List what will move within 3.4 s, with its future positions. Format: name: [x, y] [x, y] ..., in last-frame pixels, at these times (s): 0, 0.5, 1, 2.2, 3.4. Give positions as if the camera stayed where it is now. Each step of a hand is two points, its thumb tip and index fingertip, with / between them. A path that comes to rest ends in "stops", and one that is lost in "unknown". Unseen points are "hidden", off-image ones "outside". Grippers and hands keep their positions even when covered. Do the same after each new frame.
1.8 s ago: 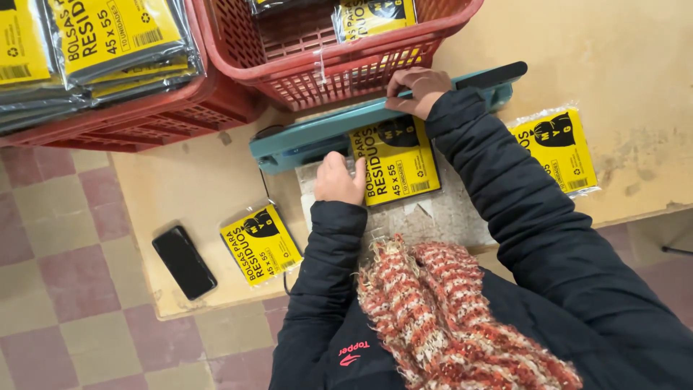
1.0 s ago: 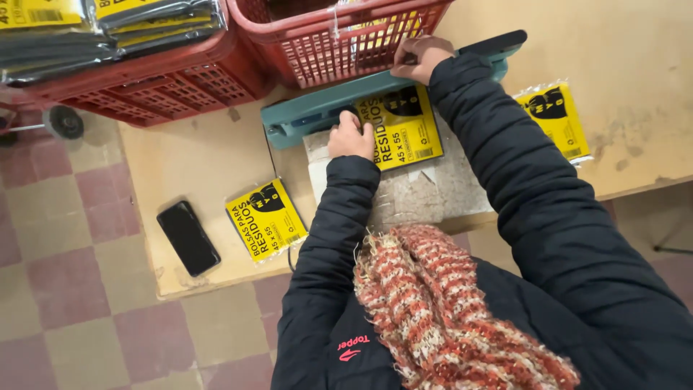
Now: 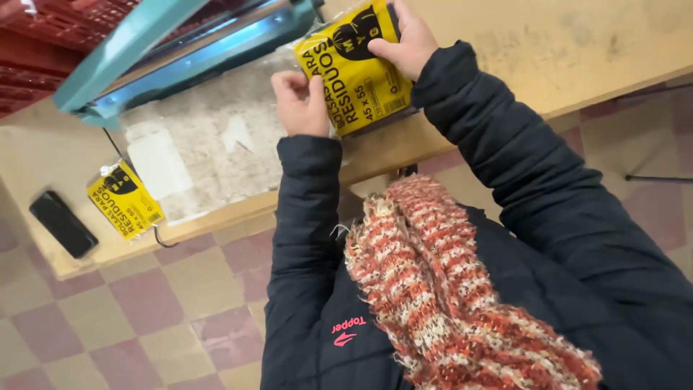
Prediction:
yellow trash bag pack: [352, 67] [336, 85] [350, 95] outside outside
stack of yellow trash bag packs: [513, 48] [513, 48] [354, 103] outside outside
left hand: [316, 78]/[301, 83] [375, 160]/[372, 159] [390, 155]/[377, 147] outside outside
right hand: [368, 48]/[367, 11] [341, 44]/outside [329, 99]/[335, 81] outside [272, 85]/[261, 54]

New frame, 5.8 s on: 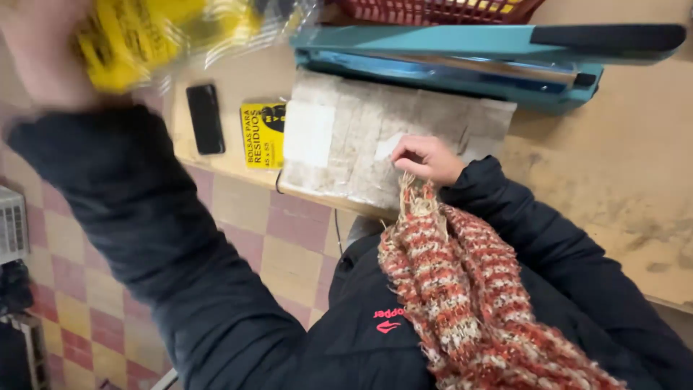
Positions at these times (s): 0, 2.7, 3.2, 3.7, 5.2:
stack of yellow trash bag packs: [184, 38] outside stops
stack of yellow trash bag packs: hidden outside outside outside [309, 76]
yellow trash bag pack: hidden outside outside outside [329, 85]
right hand: [400, 165]/[398, 161] outside outside outside [352, 125]/[343, 88]

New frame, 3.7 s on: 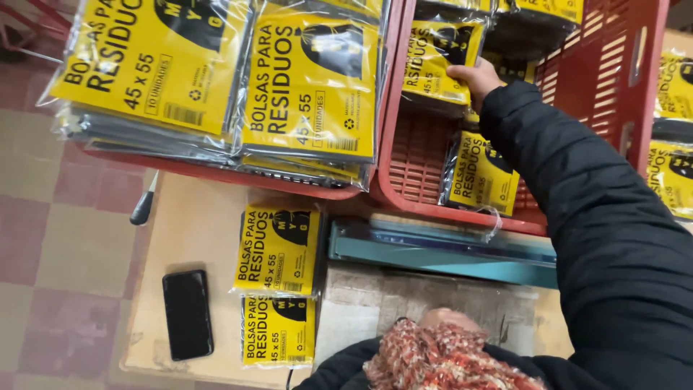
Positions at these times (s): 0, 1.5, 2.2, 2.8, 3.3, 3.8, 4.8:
teal heat sealer: [460, 251] [460, 251] [460, 251] [460, 251] [460, 251] [460, 251] [422, 183]
stack of yellow trash bag packs: [442, 65] [296, 246] [305, 245] stops
yellow trash bag pack: [442, 61] [292, 230] [277, 235] [328, 220] [391, 247] [393, 219] [403, 217]
right hand: [449, 65]/[446, 59] [340, 296]/[334, 260] [351, 314]/[342, 273] [380, 236]/[383, 209] [456, 242]/[455, 242] [440, 198]/[440, 198] [430, 174]/[435, 172]

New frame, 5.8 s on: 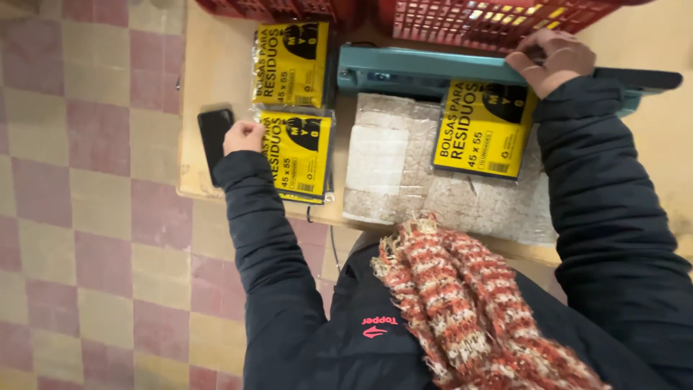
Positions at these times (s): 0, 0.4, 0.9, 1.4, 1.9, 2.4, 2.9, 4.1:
teal heat sealer: [493, 71] [496, 86] [499, 87] [466, 69] stops
yellow trash bag pack: [483, 128] [483, 128] [483, 128] [473, 122] [560, 177] [595, 196] stops
yellow trash bag pack: [295, 154] [306, 149] [389, 163] [405, 162] [418, 165] [432, 160] [450, 153] [492, 135]
yellow trash bag pack: hidden [400, 161] [400, 161] [400, 161] [400, 161] [400, 161] [272, 159] [462, 121]
left hand: [258, 126]/[253, 129] [271, 141]/[266, 136] [348, 157]/[345, 151] [364, 157]/[363, 154] [371, 157]/[370, 152] [347, 131]/[345, 129] [250, 114]/[244, 117] [372, 84]/[363, 85]
right hand: [513, 60]/[524, 50] [514, 67]/[526, 61] [517, 67]/[525, 62] [495, 118]/[522, 111] [591, 173]/[606, 170] [472, 142]/[472, 139] [495, 125]/[490, 122] [546, 99]/[546, 100]

